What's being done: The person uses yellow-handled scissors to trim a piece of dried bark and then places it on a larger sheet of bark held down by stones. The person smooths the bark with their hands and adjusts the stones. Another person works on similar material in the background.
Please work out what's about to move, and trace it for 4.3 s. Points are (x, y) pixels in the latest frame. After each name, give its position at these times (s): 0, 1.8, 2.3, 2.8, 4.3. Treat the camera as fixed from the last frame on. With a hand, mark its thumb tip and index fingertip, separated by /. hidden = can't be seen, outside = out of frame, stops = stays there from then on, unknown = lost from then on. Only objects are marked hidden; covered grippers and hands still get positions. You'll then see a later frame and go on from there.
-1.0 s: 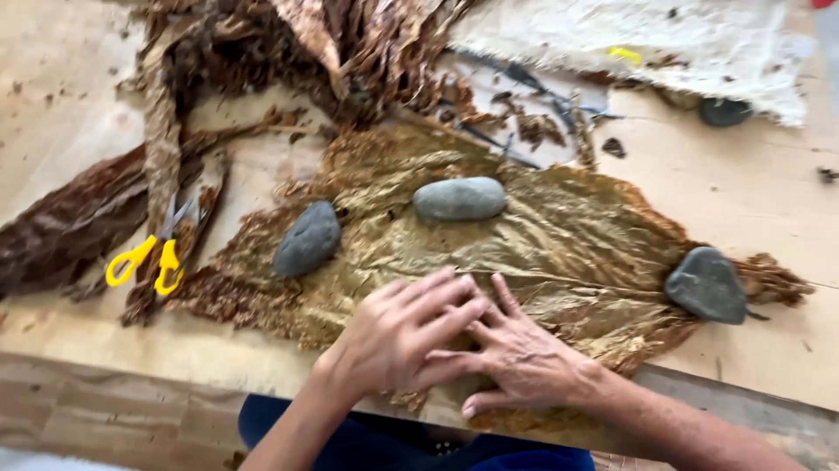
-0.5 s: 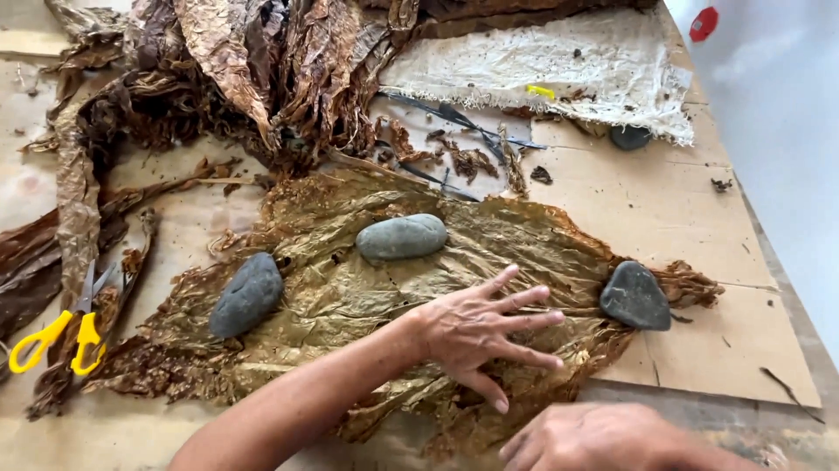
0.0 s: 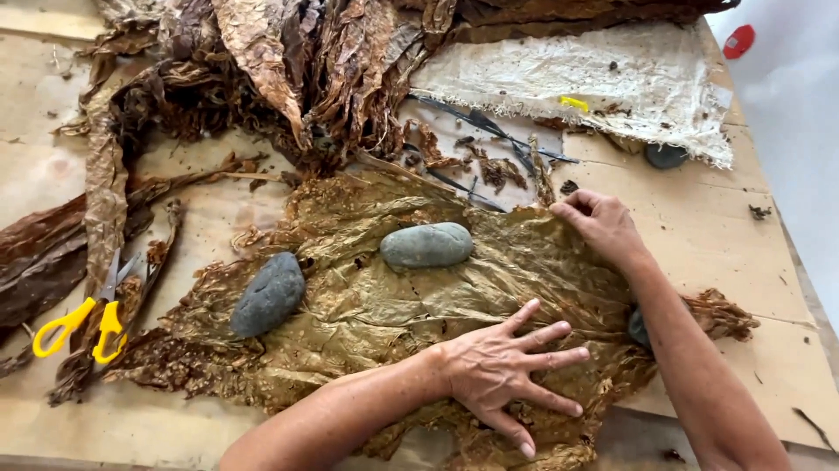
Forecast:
long folded brown dried leaf: (260, 55) outside outside outside (440, 352)
right hand: (556, 214)/(557, 216) outside outside outside (639, 343)/(632, 333)

